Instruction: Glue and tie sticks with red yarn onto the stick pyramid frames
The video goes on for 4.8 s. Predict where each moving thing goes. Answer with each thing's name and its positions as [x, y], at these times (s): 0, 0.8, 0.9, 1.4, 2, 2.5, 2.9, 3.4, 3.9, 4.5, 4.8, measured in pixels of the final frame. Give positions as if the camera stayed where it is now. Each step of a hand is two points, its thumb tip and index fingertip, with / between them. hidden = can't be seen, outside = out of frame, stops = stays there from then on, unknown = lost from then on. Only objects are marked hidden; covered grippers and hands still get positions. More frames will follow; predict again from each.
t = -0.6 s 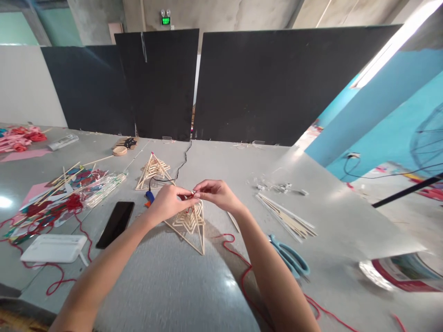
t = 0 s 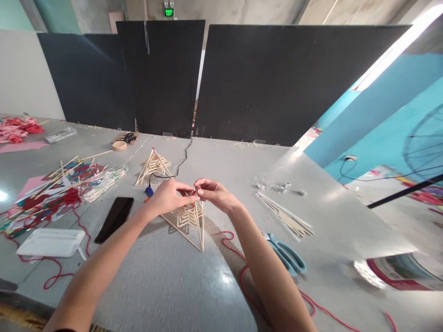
left hand: [198, 197]/[198, 199] [198, 196]/[196, 194] [197, 196]/[197, 195] [193, 194]/[194, 196] [190, 199]/[190, 204] [197, 222]/[193, 228] [170, 184]/[179, 182] [180, 192]/[187, 184] [194, 203]/[199, 200] [197, 205]/[200, 201] [192, 202]/[201, 196]
right hand: [197, 192]/[195, 188] [197, 193]/[194, 189] [197, 193]/[194, 190] [196, 196]/[194, 194] [195, 196]/[194, 194] [195, 195]/[193, 193] [195, 211]/[203, 212] [199, 208]/[200, 215] [207, 212]/[206, 218] [208, 212]/[208, 219] [207, 213]/[203, 214]

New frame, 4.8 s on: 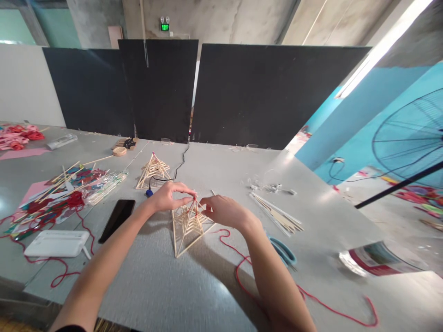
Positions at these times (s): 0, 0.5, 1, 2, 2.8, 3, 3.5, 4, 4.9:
left hand: [192, 200]/[199, 195] [196, 200]/[197, 199] [189, 203]/[197, 194] [192, 209]/[194, 205] [198, 214]/[197, 205] [197, 217]/[197, 205] [194, 211]/[196, 206] [195, 211]/[196, 213] [176, 205]/[183, 190]
right hand: [205, 211]/[202, 212] [199, 202]/[196, 204] [199, 201]/[195, 199] [196, 201]/[193, 202] [195, 206]/[191, 203] [197, 208]/[193, 206] [198, 202]/[195, 199] [197, 202]/[197, 205] [205, 218]/[205, 213]

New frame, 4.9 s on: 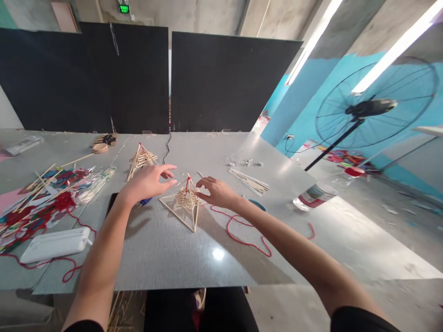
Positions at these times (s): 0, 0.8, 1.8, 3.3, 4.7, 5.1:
stick pyramid frame with red yarn tip: [185, 202] [183, 193] [202, 163] [186, 187] [189, 190] [189, 190]
left hand: [175, 182]/[178, 170] [218, 229]/[231, 224] [205, 204]/[215, 201] [198, 222]/[197, 216] [218, 300]/[214, 279] [220, 300]/[215, 279]
right hand: [198, 193]/[197, 189] [209, 160]/[206, 161] [236, 143]/[231, 146] [212, 160]/[212, 161] [210, 170]/[205, 168] [209, 173]/[203, 170]

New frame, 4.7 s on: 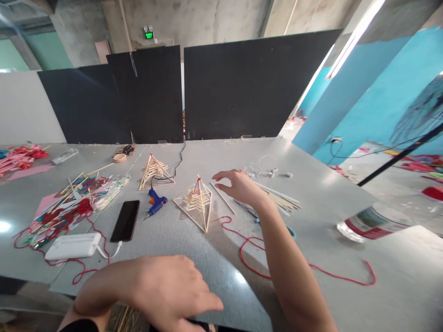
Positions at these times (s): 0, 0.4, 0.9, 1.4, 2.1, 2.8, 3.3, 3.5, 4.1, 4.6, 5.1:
left hand: outside/[208, 316] outside/[208, 316] [214, 321]/[219, 312] [193, 215]/[190, 221] [194, 212]/[190, 202] [188, 202]/[189, 203] [185, 204]/[189, 204] [184, 204]/[188, 203] [186, 204]/[190, 204] [189, 202]/[194, 206] [212, 228]/[211, 227]
right hand: [218, 184]/[213, 181] [217, 186]/[210, 183] [217, 190]/[214, 192] [217, 190]/[211, 179] [213, 208]/[211, 200] [205, 207]/[206, 204] [208, 208]/[208, 206] [209, 209]/[209, 205] [209, 208]/[209, 205] [208, 209]/[207, 205] [214, 208]/[211, 205]

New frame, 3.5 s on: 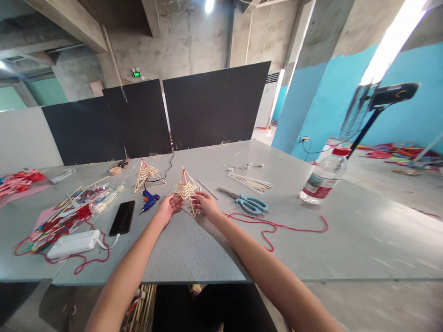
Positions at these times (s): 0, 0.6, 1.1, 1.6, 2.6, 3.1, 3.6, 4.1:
stick pyramid frame with red yarn tip: [186, 191] [187, 191] [186, 191] [187, 190] [183, 178] [190, 187] stops
left hand: [174, 196]/[177, 194] [176, 195]/[179, 195] [178, 193]/[182, 196] [198, 211]/[198, 210] [173, 195]/[175, 194] [180, 201]/[180, 203] [178, 200]/[180, 199] [173, 193]/[173, 191]
right hand: [194, 196]/[195, 194] [194, 195]/[195, 193] [194, 196]/[193, 194] [198, 194]/[197, 193] [204, 185]/[201, 184] [197, 191]/[196, 190] [201, 184]/[201, 188] [202, 181]/[197, 179]

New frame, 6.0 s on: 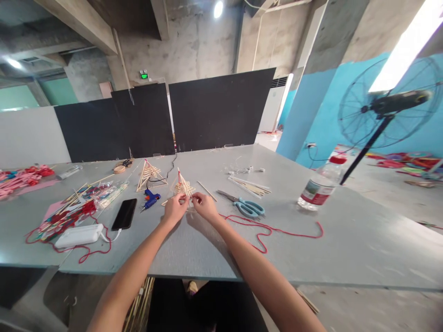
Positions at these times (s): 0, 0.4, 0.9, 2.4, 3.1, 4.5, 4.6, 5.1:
stick pyramid frame with red yarn tip: [182, 189] [182, 190] [179, 191] [180, 173] [186, 174] [186, 182] [186, 182] [190, 179]
left hand: [191, 197]/[189, 197] [184, 195]/[186, 196] [167, 189]/[168, 187] [159, 160]/[161, 159] [164, 160]/[166, 161] [169, 169]/[169, 170] [169, 170]/[168, 174] [179, 170]/[179, 174]
right hand: [195, 199]/[191, 199] [189, 203]/[182, 199] [194, 200]/[188, 197] [196, 199]/[191, 198] [193, 205]/[188, 204] stops

